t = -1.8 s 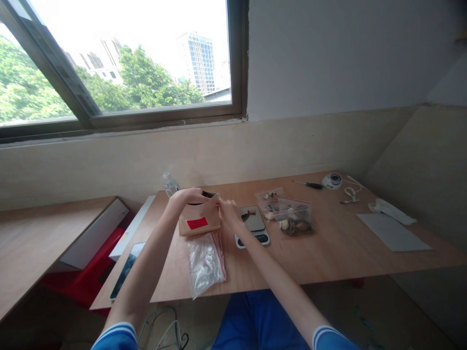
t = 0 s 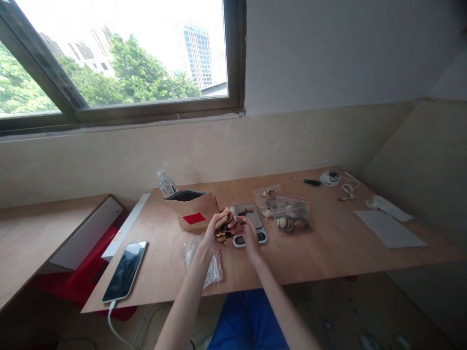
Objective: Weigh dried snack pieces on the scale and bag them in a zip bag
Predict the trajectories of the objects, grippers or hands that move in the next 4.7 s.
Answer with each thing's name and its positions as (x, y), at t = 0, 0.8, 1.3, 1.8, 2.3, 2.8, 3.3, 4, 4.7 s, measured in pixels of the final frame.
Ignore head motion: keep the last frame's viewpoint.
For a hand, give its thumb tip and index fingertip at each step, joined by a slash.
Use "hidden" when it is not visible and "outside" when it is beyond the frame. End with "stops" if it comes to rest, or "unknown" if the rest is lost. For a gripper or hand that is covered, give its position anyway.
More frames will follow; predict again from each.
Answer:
handful of dried snack pieces: (226, 226) (229, 233) (227, 235) (228, 237) (220, 238) (219, 241) (220, 243) (221, 246) (222, 250)
left hand: (225, 213)/(232, 216) (225, 224)/(230, 223) (222, 226)/(226, 224) (224, 227)/(229, 226) (221, 229)/(224, 228) (219, 230)/(222, 231) (220, 230)/(224, 233) (220, 232)/(226, 237) (225, 237)/(228, 241)
right hand: (241, 219)/(234, 217) (252, 212)/(247, 212) (252, 211)/(254, 209) (238, 231)/(237, 231) (249, 214)/(248, 214) (239, 252)/(236, 244) (236, 260)/(231, 259) (243, 219)/(239, 217) (226, 230)/(225, 229)

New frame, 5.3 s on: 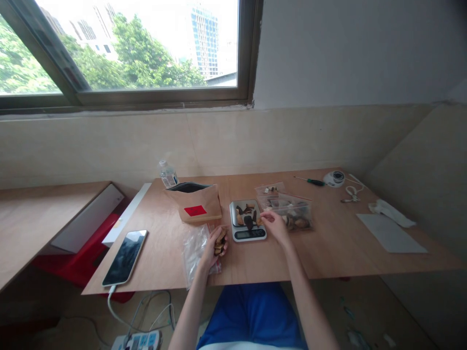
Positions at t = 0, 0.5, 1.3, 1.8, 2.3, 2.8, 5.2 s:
right hand: (262, 217)/(260, 216) (260, 214)/(258, 211) (249, 226)/(246, 218) (237, 223)/(233, 219) (218, 240)/(217, 233) (244, 213)/(245, 210) (218, 239)/(217, 226)

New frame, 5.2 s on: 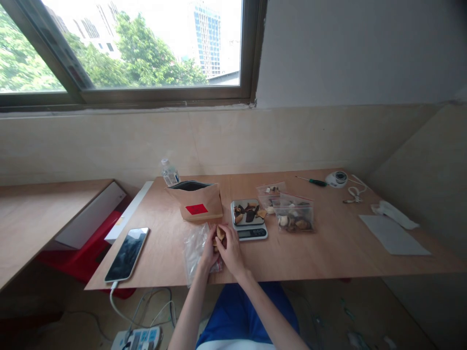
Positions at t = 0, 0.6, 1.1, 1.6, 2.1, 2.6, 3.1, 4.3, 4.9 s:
right hand: (219, 238)/(218, 225) (222, 242)/(215, 238) (218, 250)/(216, 245) (254, 221)/(250, 218) (256, 228)/(252, 225) (270, 220)/(264, 213) (267, 214)/(265, 213) (222, 242)/(214, 237) (217, 251)/(218, 233)

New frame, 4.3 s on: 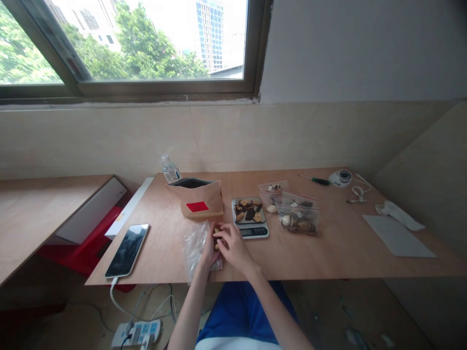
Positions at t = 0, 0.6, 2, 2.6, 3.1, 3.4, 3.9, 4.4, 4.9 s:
handful of dried snack pieces: (217, 236) (219, 239) (218, 232) (216, 227) (219, 228) (220, 232) (220, 232) (220, 232) (220, 225)
right hand: (222, 240)/(215, 235) (218, 249)/(219, 231) (223, 245)/(223, 240) (220, 237)/(214, 235) (219, 233)/(216, 232) (246, 222)/(245, 221) (266, 215)/(260, 212) (280, 227)/(275, 223) (288, 233)/(280, 231)

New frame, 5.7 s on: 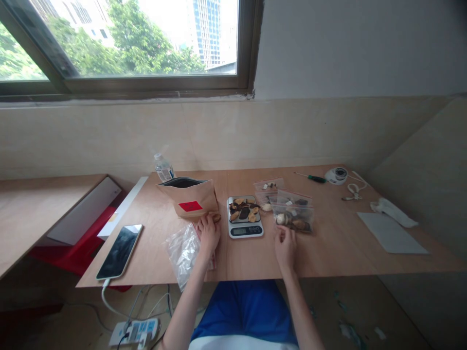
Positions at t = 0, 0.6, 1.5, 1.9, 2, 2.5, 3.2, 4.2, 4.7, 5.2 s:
handful of dried snack pieces: (213, 217) (203, 228) stops
clear zip bag: (187, 251) (184, 247) (184, 246) (184, 246) (182, 247) (193, 243) (213, 237) (227, 243) (225, 235) (232, 235)
left hand: (215, 224)/(213, 217) (203, 240)/(208, 234) (200, 246)/(199, 247) (198, 244)/(198, 247) (196, 244)/(196, 248) unknown
right hand: (279, 231)/(278, 227) (261, 218)/(254, 209) (281, 239)/(277, 233) (270, 239)/(265, 233) (254, 244)/(246, 238) (216, 254)/(209, 249) (225, 238)/(221, 244) (233, 244)/(234, 248) (249, 217)/(250, 203) (250, 216)/(247, 211)

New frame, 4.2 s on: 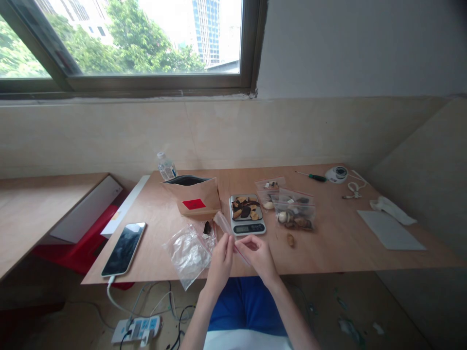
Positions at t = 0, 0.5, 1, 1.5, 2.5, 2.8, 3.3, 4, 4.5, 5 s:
left hand: (233, 239)/(234, 249) (224, 233)/(228, 235) (229, 230)/(233, 237) (234, 224)/(238, 231) (224, 227)/(230, 231) (224, 227)/(230, 231) (227, 227)/(233, 234) (228, 227)/(234, 232) (224, 229)/(230, 237) (227, 228)/(234, 236)
right hand: (237, 241)/(238, 245) (251, 215)/(252, 202) (252, 214)/(250, 210) (253, 203)/(246, 203) (235, 216)/(233, 205) (241, 214)/(238, 209) (248, 206)/(245, 204) (237, 213)/(233, 215) (250, 202)/(249, 194) (248, 207)/(246, 203)

